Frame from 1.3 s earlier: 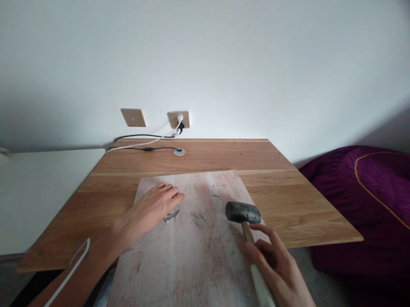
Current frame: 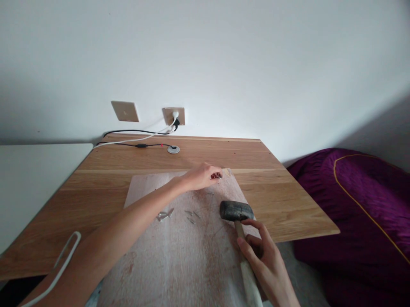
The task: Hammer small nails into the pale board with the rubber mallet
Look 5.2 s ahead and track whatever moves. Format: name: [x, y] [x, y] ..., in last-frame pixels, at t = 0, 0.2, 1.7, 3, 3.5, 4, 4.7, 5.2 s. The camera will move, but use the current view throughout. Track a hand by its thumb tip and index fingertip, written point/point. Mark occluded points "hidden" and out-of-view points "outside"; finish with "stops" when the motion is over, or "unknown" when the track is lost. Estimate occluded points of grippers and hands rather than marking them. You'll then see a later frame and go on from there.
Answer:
rubber mallet: [239, 227] [239, 228] [244, 195] [238, 195] stops
right hand: [238, 235]/[239, 227] [238, 236]/[241, 229] [239, 199]/[238, 199] [233, 199]/[232, 194] stops

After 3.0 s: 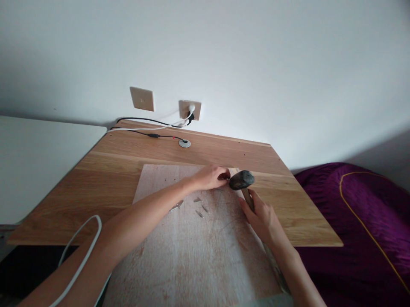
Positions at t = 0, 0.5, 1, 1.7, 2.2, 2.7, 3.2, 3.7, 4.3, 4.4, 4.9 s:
rubber mallet: [247, 195] [247, 195] [247, 195] [247, 195] [247, 196] [247, 195] [246, 194] [249, 194] [262, 189] [264, 190] [258, 187]
right hand: [242, 198]/[240, 194] [241, 198]/[241, 193] [242, 198]/[241, 193] [243, 198]/[240, 194] [244, 198]/[240, 194] [244, 198]/[239, 194] [243, 196]/[239, 193] [247, 196]/[243, 190] [258, 192]/[255, 187] [259, 191]/[256, 187] [253, 188]/[250, 183]

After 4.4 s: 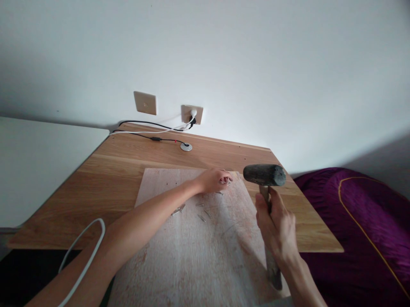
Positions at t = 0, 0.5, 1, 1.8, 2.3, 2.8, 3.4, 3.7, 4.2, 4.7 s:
rubber mallet: [265, 194] [259, 191] [256, 190] [254, 190] [254, 193] [245, 193] stops
right hand: [260, 195]/[256, 190] [254, 192]/[251, 187] [252, 192]/[249, 185] [249, 191]/[247, 186] [251, 196]/[248, 190] [243, 195]/[241, 187] [245, 195]/[243, 188] stops

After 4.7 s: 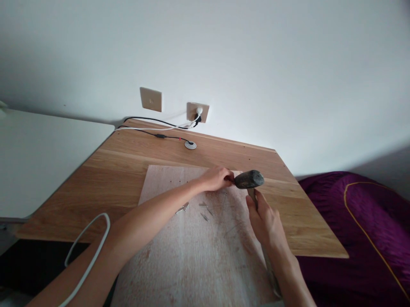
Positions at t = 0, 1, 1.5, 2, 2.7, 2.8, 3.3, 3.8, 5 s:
rubber mallet: [252, 195] [258, 203] [259, 196] [258, 198] [250, 192] [254, 196] [253, 204] stops
left hand: [232, 184]/[233, 184] [233, 184]/[234, 184] [236, 195]/[237, 176] [235, 186]/[233, 184] [230, 174]/[232, 173] [231, 176]/[232, 175] [223, 198]/[228, 200] [220, 181]/[225, 181] [228, 186]/[224, 183]
right hand: [249, 197]/[245, 192] [253, 205]/[254, 212] [253, 194]/[253, 200] [251, 198]/[255, 206] [242, 192]/[246, 201] [247, 194]/[249, 202] [247, 202]/[249, 212] stops

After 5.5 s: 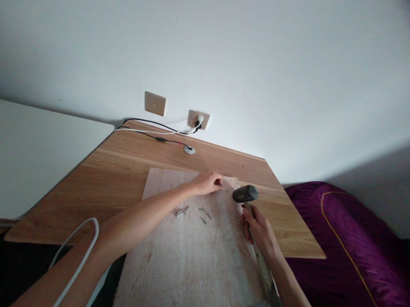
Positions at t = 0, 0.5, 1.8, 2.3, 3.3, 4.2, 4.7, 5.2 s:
rubber mallet: [248, 209] [250, 206] [235, 197] [240, 214] [243, 210] [241, 216] stops
left hand: [225, 190]/[219, 188] [218, 189]/[222, 190] [221, 195]/[223, 184] [219, 188]/[220, 190] [219, 188]/[220, 189] [216, 203]/[217, 206] [211, 204]/[211, 211] [209, 186]/[211, 189]
right hand: [243, 209]/[241, 213] [244, 205]/[243, 209] [230, 198]/[232, 205] [234, 215]/[234, 221] [237, 211]/[236, 217] [235, 217]/[232, 220] stops

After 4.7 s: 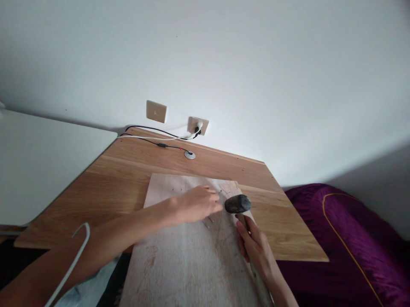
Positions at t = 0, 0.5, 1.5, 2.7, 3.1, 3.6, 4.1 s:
rubber mallet: [242, 219] [242, 220] [241, 219] [235, 208] [236, 209] [235, 204] [237, 205]
left hand: [213, 208]/[213, 214] [211, 189]/[213, 192] stops
right hand: [236, 219]/[233, 223] [237, 220]/[233, 223] [237, 219]/[234, 222] [229, 210]/[229, 216] [230, 210]/[231, 216] [229, 206]/[230, 213] [230, 206]/[233, 214]

